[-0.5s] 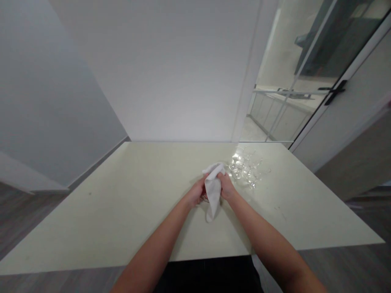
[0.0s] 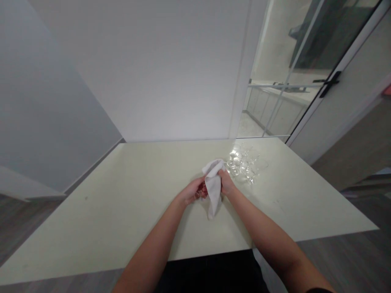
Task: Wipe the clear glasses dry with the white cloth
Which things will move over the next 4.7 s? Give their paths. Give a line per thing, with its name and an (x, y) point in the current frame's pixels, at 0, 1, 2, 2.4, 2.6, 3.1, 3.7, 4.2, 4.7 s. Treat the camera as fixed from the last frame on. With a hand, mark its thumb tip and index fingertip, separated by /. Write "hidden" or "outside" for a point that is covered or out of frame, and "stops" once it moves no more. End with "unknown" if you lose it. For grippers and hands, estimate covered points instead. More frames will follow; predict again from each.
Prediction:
white cloth: (213, 186) (214, 183) (214, 182) (213, 183) (213, 184) (212, 184) (214, 185) (212, 191) (219, 196)
clear wine glass: (208, 185) (209, 181) (209, 181) (208, 183) (207, 183) (207, 183) (209, 178) (205, 181) (205, 176)
left hand: (209, 176)/(207, 187) (213, 179)/(210, 180) (215, 181)/(213, 181) (214, 176)/(212, 181) (213, 175)/(211, 182) (213, 176)/(209, 183) (208, 173)/(207, 187) (209, 189)/(203, 189) (211, 185)/(206, 172)

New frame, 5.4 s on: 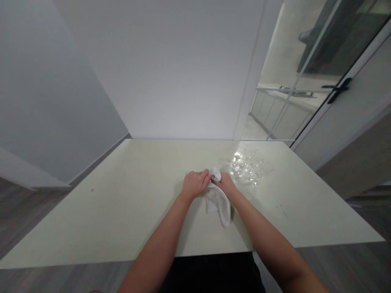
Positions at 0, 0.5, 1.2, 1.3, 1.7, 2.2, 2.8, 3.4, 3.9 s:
white cloth: (219, 199) (218, 199) (218, 200) (217, 198) (209, 187) (211, 196) (212, 202) (205, 190) (209, 200)
clear wine glass: (204, 179) (204, 178) (203, 178) (201, 177) (196, 168) (202, 172) (204, 170) (193, 165) (202, 168)
left hand: (210, 176)/(207, 177) (215, 181)/(208, 176) (212, 177)/(207, 174) (210, 175)/(207, 173) (203, 167)/(196, 161) (210, 171)/(207, 165) (204, 170)/(206, 163) (185, 161)/(185, 154) (208, 174)/(202, 157)
right hand: (210, 180)/(213, 183) (209, 181)/(211, 182) (210, 177)/(209, 180) (211, 174)/(209, 178) (218, 172)/(210, 173) (207, 181)/(206, 179) (204, 184)/(203, 182) (213, 170)/(209, 171) (207, 176)/(208, 175)

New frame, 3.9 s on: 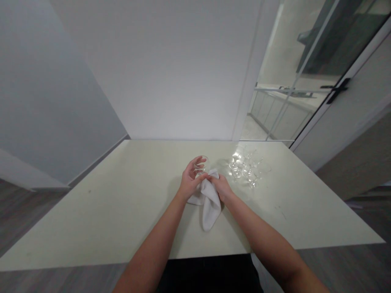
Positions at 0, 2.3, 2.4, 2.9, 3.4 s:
white cloth: (208, 201) hidden hidden hidden (213, 194)
clear wine glass: (201, 168) (239, 189) (240, 189) (241, 187) (239, 180)
left hand: (207, 175)/(201, 158) (249, 200)/(239, 188) (249, 200)/(239, 188) (249, 199)/(239, 186) (218, 174)/(213, 166)

